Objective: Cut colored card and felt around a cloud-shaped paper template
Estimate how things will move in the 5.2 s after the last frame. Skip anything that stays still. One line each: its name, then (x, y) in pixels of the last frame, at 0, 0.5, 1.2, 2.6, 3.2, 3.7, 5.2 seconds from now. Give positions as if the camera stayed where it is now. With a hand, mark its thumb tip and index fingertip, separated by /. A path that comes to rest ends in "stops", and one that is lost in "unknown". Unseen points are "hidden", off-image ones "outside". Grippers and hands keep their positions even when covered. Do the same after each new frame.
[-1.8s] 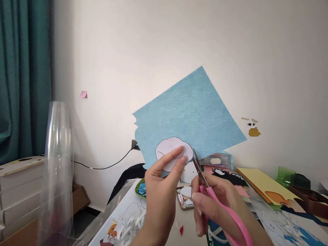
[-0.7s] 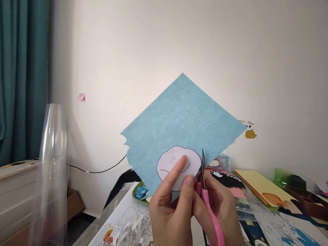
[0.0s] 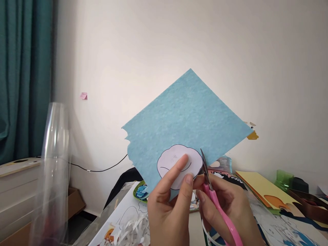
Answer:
light blue felt sheet: (184, 128) (189, 125) (194, 126) (195, 129) (191, 132) (193, 135) (195, 137)
white cloud-shaped paper template: (179, 166) (178, 164) (173, 160) stops
large pink-handled scissors: (211, 191) (212, 191) (197, 194) (201, 192) (205, 191) (207, 191) (203, 194)
left hand: (191, 171)/(182, 158) (188, 167)/(182, 157) (187, 160)/(179, 158) stops
right hand: (190, 192)/(194, 200) (194, 196)/(192, 196) (177, 193)/(182, 199) (186, 191)/(183, 185) (192, 195)/(187, 195) (195, 195)/(191, 194) (186, 196)/(187, 196)

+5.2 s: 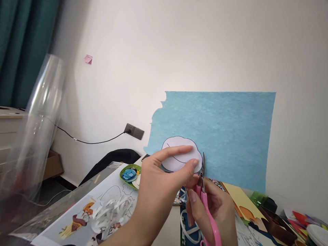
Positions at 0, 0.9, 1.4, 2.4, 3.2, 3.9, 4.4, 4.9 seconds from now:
light blue felt sheet: (213, 137) (210, 130) (210, 130) (212, 133) (205, 136) (211, 142) stops
white cloud-shaped paper template: (181, 154) (182, 156) (181, 156) (182, 156) (178, 154) (183, 160) stops
large pink-handled scissors: (203, 195) (203, 190) (203, 189) (209, 192) (212, 196) (214, 200) (211, 198) (210, 198)
left hand: (197, 158)/(192, 151) (199, 157)/(192, 152) (197, 158)/(190, 151) (198, 159)/(193, 152) (193, 154)/(189, 148) (199, 162)/(193, 154) (201, 161)/(193, 150) (202, 164)/(195, 152)
right hand: (185, 192)/(184, 192) (187, 180)/(189, 194) (186, 180)/(186, 190) (194, 194)/(190, 190) unknown

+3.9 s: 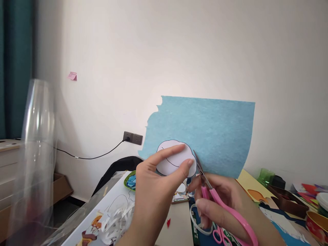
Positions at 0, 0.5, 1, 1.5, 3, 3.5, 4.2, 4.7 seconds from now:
light blue felt sheet: (200, 135) (199, 134) (200, 134) (201, 135) (203, 136) (206, 137) (204, 138) (207, 138)
large pink-handled scissors: (212, 191) (208, 190) (208, 190) (209, 189) (207, 191) (206, 192) (205, 189) (208, 189)
right hand: (192, 201)/(191, 198) (187, 200)/(193, 197) (189, 198)/(192, 196) (191, 195)/(194, 199) (191, 203)/(188, 194) (189, 204)/(193, 198) (186, 195)/(191, 198) (190, 197)/(191, 197)

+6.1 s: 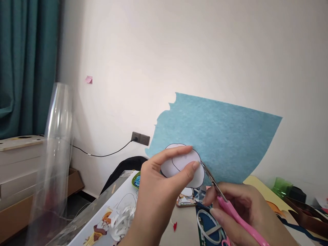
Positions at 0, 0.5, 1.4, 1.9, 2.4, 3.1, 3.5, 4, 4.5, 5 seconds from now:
light blue felt sheet: (213, 141) (211, 141) (211, 141) (215, 142) (208, 146) (220, 159) (218, 160) (219, 158) (209, 148) (217, 147)
white cloud-shaped paper template: (183, 165) (183, 163) (183, 164) (183, 163) (186, 163) (194, 176) (202, 198) (197, 189) (190, 177) (199, 182)
large pink-handled scissors: (225, 201) (226, 200) (224, 199) (247, 188) (272, 177) (289, 186) (281, 180) (282, 184) (266, 195) (248, 206)
left hand: (196, 158)/(192, 151) (195, 157)/(188, 148) (196, 156)/(188, 148) (195, 155)/(187, 148) (195, 157)/(195, 151) (213, 166)/(172, 140) (227, 200)/(213, 159) (210, 181)/(202, 164) (201, 167)/(190, 154) (211, 167)/(193, 154)
right hand: (208, 207)/(205, 200) (209, 205)/(206, 204) (205, 211)/(208, 213) unknown

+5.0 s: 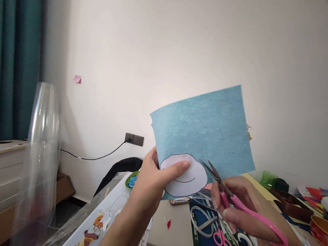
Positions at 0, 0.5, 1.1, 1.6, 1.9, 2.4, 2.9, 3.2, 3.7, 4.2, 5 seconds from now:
light blue felt sheet: (201, 140) (202, 138) (230, 138) (216, 131) (204, 135) (196, 136) (200, 137) (199, 138) (196, 138) (202, 146) (205, 147)
white cloud-shaped paper template: (183, 175) (183, 170) (190, 155) (181, 157) (176, 166) (176, 167) (177, 170) (177, 172) (177, 173) (176, 175) (180, 180)
large pink-handled scissors: (229, 195) (256, 205) (219, 190) (212, 190) (210, 193) (226, 190) (211, 188) (205, 187) (203, 185) (225, 197) (229, 206)
left hand: (194, 159)/(180, 149) (191, 157)/(181, 146) (186, 155)/(164, 141) (187, 149)/(167, 132) (192, 152)/(184, 152) (189, 154)/(179, 147) (188, 157)/(184, 152) (189, 157)/(185, 157) (190, 157)/(179, 150) (192, 166)/(183, 155) (193, 169)/(187, 168)
right hand: (221, 217)/(223, 215) (240, 218)/(223, 199) (202, 198)/(196, 162) (196, 204)/(187, 167) (193, 214)/(181, 175) (220, 222)/(218, 210) (200, 208)/(197, 201) (194, 211)/(189, 199) (191, 211)/(191, 198) (215, 221)/(197, 187) (225, 231)/(204, 222)

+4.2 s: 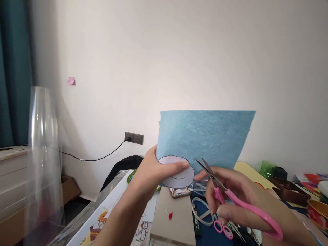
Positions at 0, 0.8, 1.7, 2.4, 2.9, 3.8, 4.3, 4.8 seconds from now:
light blue felt sheet: (200, 142) (203, 143) (201, 136) (202, 138) (205, 136) (202, 139) (206, 140) (205, 140)
white cloud-shaped paper template: (176, 172) (180, 176) (184, 178) (184, 181) (186, 180) (185, 181) stops
large pink-handled scissors: (223, 189) (227, 197) (211, 188) stops
left hand: (191, 162)/(182, 152) (192, 165)/(186, 164) (196, 161)/(185, 153) (198, 163)/(187, 154) (198, 164)/(187, 153) (196, 163)/(186, 152) (196, 164)/(187, 154) (195, 164)/(186, 156)
right hand: (213, 211)/(197, 181) (223, 220)/(204, 213) (203, 204)/(207, 204) (203, 202)/(212, 206) (200, 196)/(207, 204) (203, 199)/(212, 206) (201, 203)/(217, 207) unknown

